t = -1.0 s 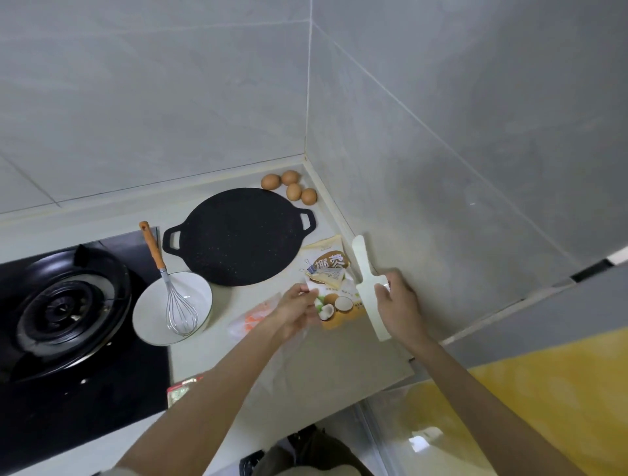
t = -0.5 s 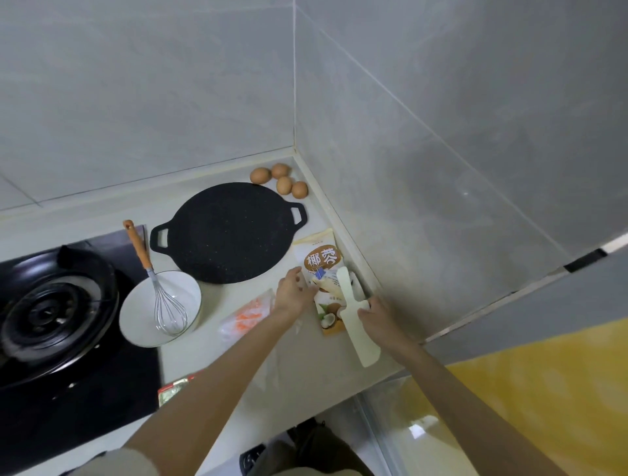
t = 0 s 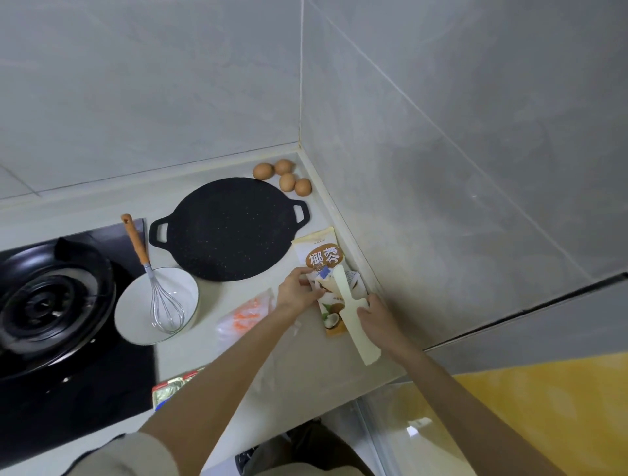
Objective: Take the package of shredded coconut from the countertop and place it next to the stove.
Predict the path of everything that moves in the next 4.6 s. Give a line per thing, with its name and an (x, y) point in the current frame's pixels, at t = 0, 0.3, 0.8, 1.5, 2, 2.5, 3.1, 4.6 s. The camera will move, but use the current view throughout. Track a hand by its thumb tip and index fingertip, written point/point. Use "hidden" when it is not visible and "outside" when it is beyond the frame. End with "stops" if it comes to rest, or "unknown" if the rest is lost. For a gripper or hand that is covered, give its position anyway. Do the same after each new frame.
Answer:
white plastic spatula: (354, 316) (325, 307) (308, 305) (286, 332) (277, 380) stops
left hand: (323, 289)/(311, 271) (264, 302)/(264, 281) (254, 311)/(243, 314) (228, 309)/(229, 327) (200, 356)/(204, 349) (225, 331)/(226, 319) (237, 348)/(245, 345) (245, 343)/(252, 338)
right hand: (360, 307)/(358, 307) (335, 300)/(338, 308) (315, 298)/(314, 301) (288, 320)/(298, 326) (277, 369)/(270, 367) (271, 337)/(253, 325) (281, 350)/(266, 342) (296, 326)/(268, 317)

